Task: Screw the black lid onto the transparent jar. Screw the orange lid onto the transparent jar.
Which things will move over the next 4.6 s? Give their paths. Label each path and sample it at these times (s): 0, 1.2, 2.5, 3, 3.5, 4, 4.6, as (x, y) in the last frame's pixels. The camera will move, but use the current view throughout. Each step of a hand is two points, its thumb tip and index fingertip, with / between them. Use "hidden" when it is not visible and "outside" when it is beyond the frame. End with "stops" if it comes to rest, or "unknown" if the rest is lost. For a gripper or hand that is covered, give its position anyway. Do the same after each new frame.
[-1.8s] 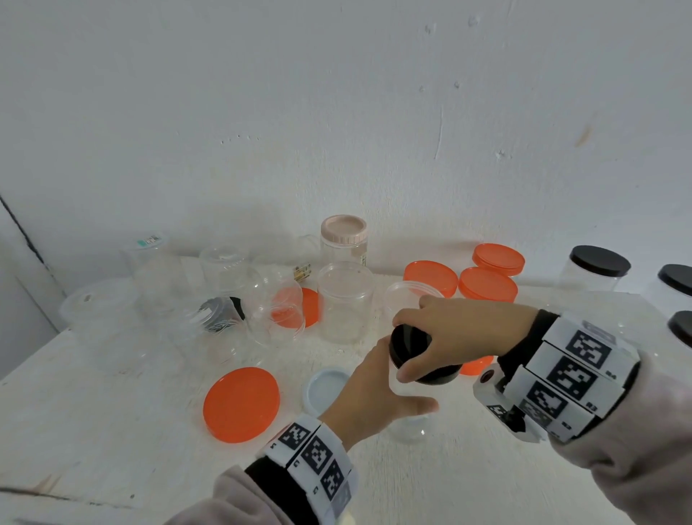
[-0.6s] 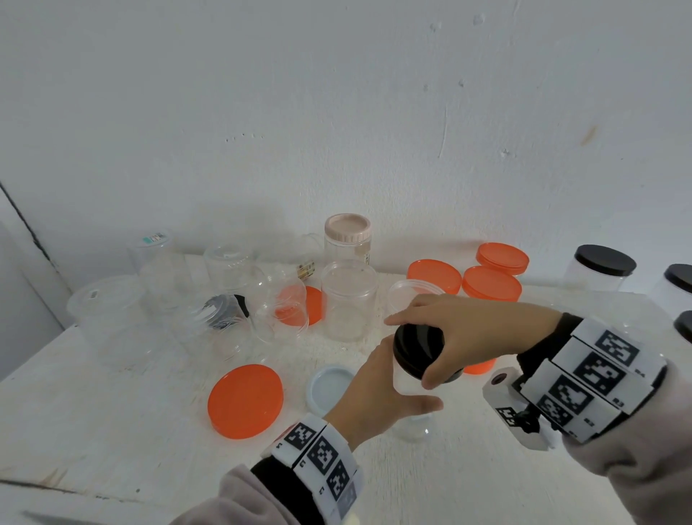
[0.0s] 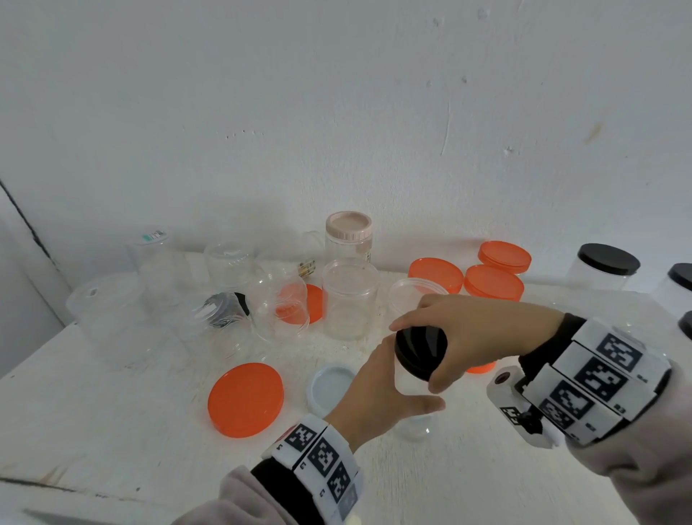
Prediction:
black lid: (426, 352) (428, 350) (553, 348) (618, 290) (617, 285) (627, 291) (627, 291)
tall transparent jar: (416, 398) (419, 399) (506, 385) (603, 325) (596, 326) (604, 330) (604, 330)
orange lid: (481, 368) (481, 368) (481, 368) (481, 368) (481, 368) (481, 368) (469, 341)
wide transparent jar: (276, 307) (276, 307) (289, 302) (292, 295) (297, 280) (318, 306) (352, 342)
left hand: (445, 398)/(416, 337) (448, 399)/(422, 339) (304, 293)/(278, 261) (311, 297)/(275, 258) (290, 253)/(265, 245) (283, 276)/(302, 280) (335, 340)/(315, 329)
right hand: (421, 388)/(383, 324) (410, 380)/(405, 333) (516, 369)/(526, 318) (581, 303)/(618, 276) (588, 296)/(614, 293) (485, 326)/(505, 300) (446, 358)/(475, 319)

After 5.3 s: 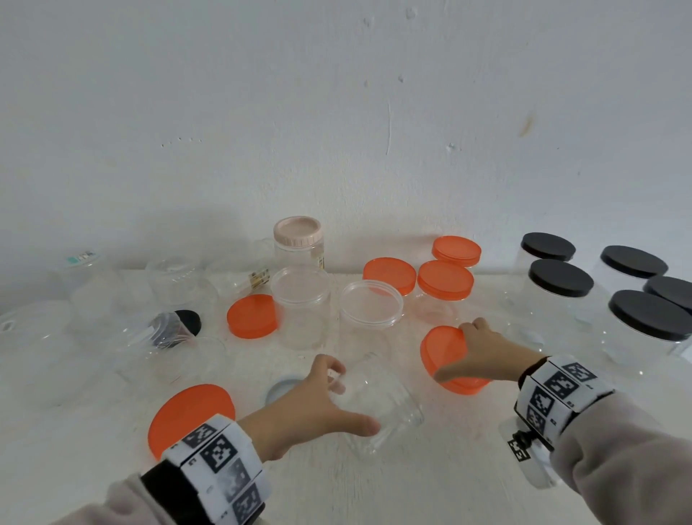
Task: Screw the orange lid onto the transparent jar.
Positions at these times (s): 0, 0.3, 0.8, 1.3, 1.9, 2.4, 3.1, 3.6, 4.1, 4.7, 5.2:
orange lid: (453, 359) (449, 359) (411, 389) (389, 404) (390, 402) (391, 403) (389, 403) (386, 393) stops
wide transparent jar: (376, 404) (394, 409) (390, 422) (385, 432) stops
left hand: (380, 429)/(351, 367) (403, 451)/(378, 361) (396, 455)/(383, 369) (395, 453)/(370, 367) (397, 451)/(371, 365) (395, 452)/(371, 366) (396, 449)/(373, 364) (398, 443)/(370, 360) stops
right hand: (432, 377)/(458, 331) (431, 377)/(439, 322) (402, 417)/(392, 337) (388, 442)/(365, 354) (382, 451)/(361, 353) (383, 452)/(363, 357) (391, 453)/(360, 358) (363, 428)/(374, 348) (362, 428)/(363, 352) stops

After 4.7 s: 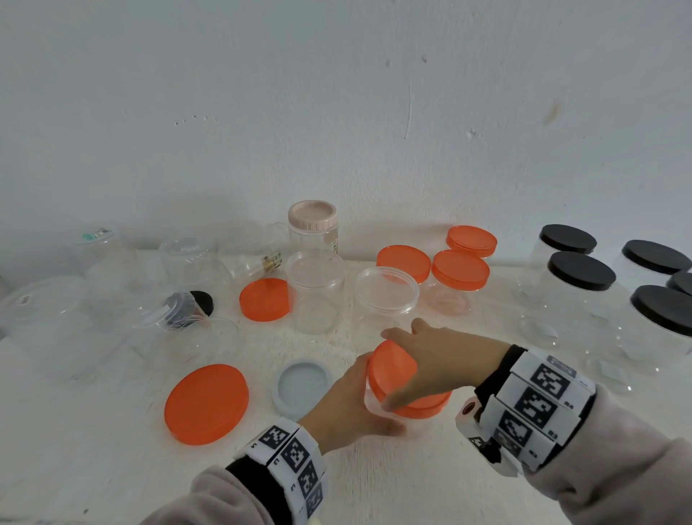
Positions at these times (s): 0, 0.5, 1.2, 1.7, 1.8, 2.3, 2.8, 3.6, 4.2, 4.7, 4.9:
orange lid: (407, 380) (406, 380) (405, 383) (404, 379) (403, 378) (401, 374) (399, 370) (455, 355) (501, 313) stops
wide transparent jar: (401, 413) (401, 414) (400, 415) (400, 414) (400, 415) (399, 411) (399, 408) (451, 390) (492, 341) stops
orange lid: (206, 404) (206, 404) (206, 404) (206, 404) (206, 404) (206, 404) (206, 404) (214, 404) (209, 406) (174, 404) (107, 408)
left hand: (409, 427)/(383, 348) (410, 426)/(383, 348) (411, 428)/(383, 350) (412, 429)/(384, 347) (413, 429)/(384, 348) (413, 430)/(384, 349) (332, 398)/(322, 345) (249, 411)/(240, 357) (247, 414)/(241, 358) (220, 411)/(221, 355) (157, 414)/(165, 356)
right hand: (384, 412)/(374, 333) (379, 411)/(373, 335) (402, 423)/(363, 345) (377, 406)/(373, 337) (376, 402)/(375, 336) (372, 392)/(378, 332) (374, 391)/(385, 330) (432, 378)/(443, 317) (475, 317)/(498, 298) (337, 288)/(338, 258) (231, 316)/(229, 280)

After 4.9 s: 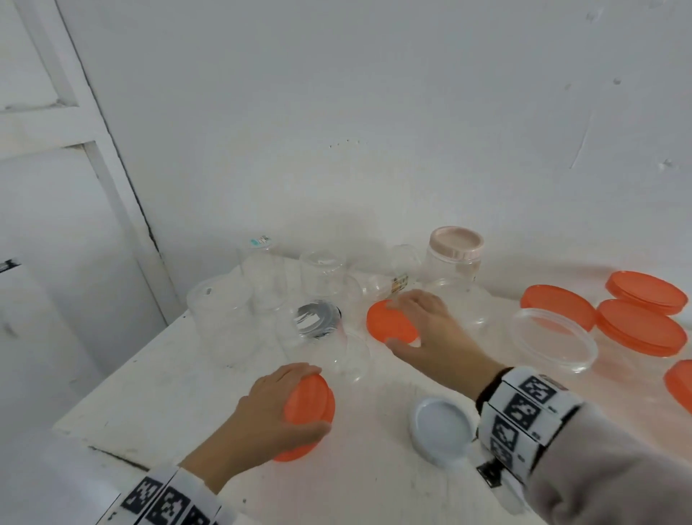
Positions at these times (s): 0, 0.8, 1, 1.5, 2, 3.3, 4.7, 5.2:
orange lid: (301, 415) (235, 377) (252, 371) (333, 364) (486, 375) (621, 450) (590, 456) (588, 453)
wide transparent jar: (313, 338) (323, 339) (349, 341) (460, 378) (543, 434) (532, 470) (513, 468) (518, 472)
left hand: (325, 427)/(323, 367) (266, 372)/(245, 327) (281, 362)/(257, 320) (355, 353)/(335, 310) (484, 363)/(455, 314) (619, 467)/(559, 373) (534, 497)/(504, 397) (550, 508)/(505, 398)
right hand: (384, 338)/(382, 301) (304, 368)/(328, 297) (333, 364)/(361, 297) (471, 405)/(461, 336) (583, 465)/(548, 402) (565, 506)/(546, 413) (557, 497)/(499, 377) (536, 485)/(509, 378)

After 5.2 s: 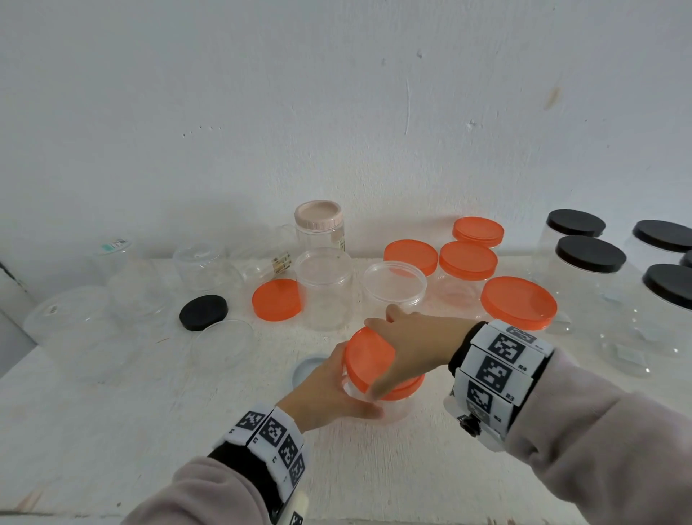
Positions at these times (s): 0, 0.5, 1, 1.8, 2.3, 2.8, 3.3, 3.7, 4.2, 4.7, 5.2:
right hand: (370, 402)/(361, 324) (367, 396)/(365, 326) (363, 400)/(360, 327) (371, 401)/(345, 335) (360, 391)/(348, 332) (356, 395)/(350, 332) (361, 399)/(351, 332) (370, 406)/(348, 331) (372, 405)/(340, 336) (376, 404)/(344, 331) (358, 396)/(354, 324)

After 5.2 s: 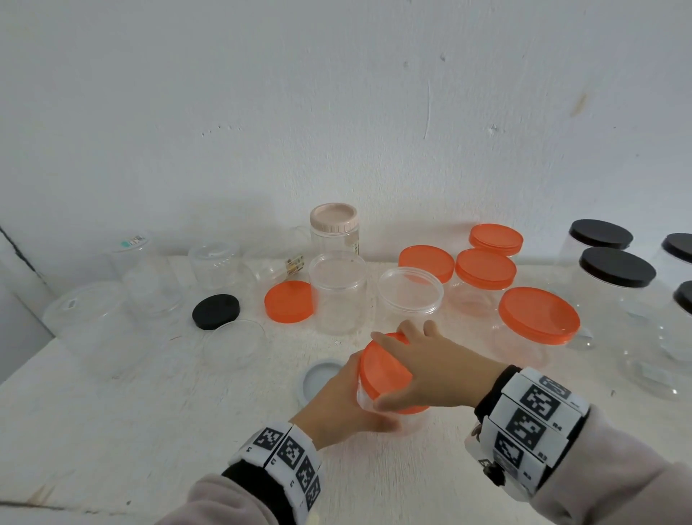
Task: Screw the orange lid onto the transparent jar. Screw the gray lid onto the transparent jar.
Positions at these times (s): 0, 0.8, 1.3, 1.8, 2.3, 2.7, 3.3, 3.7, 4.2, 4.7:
orange lid: (396, 372) (404, 357) (423, 348) (468, 326) (466, 321) (470, 333) stops
wide transparent jar: (393, 409) (400, 391) (419, 380) (460, 358) (456, 353) (458, 363) stops
gray lid: (319, 381) (319, 381) (319, 381) (319, 381) (319, 381) (319, 381) (326, 395) (349, 362) (398, 311) (387, 305)
transparent jar with label: (280, 258) (280, 258) (280, 258) (279, 257) (241, 252) (229, 276) (245, 321) (264, 323) (322, 332) (348, 344)
left hand: (406, 424)/(377, 345) (304, 325)/(321, 315) (276, 263)/(257, 242) (282, 279)/(251, 251) (256, 258)/(210, 260) (206, 263)/(231, 298) (221, 305)/(247, 320) (233, 301)/(263, 325) (328, 366)/(318, 314) (358, 395)/(339, 306)
right hand: (372, 405)/(368, 330) (378, 391)/(393, 321) (398, 386)/(423, 313) (437, 345)/(473, 297) (433, 333)/(459, 291) (355, 354)/(359, 307) (330, 431)/(311, 366) (338, 394)/(340, 326) (377, 335)/(384, 270) (370, 333)/(363, 258)

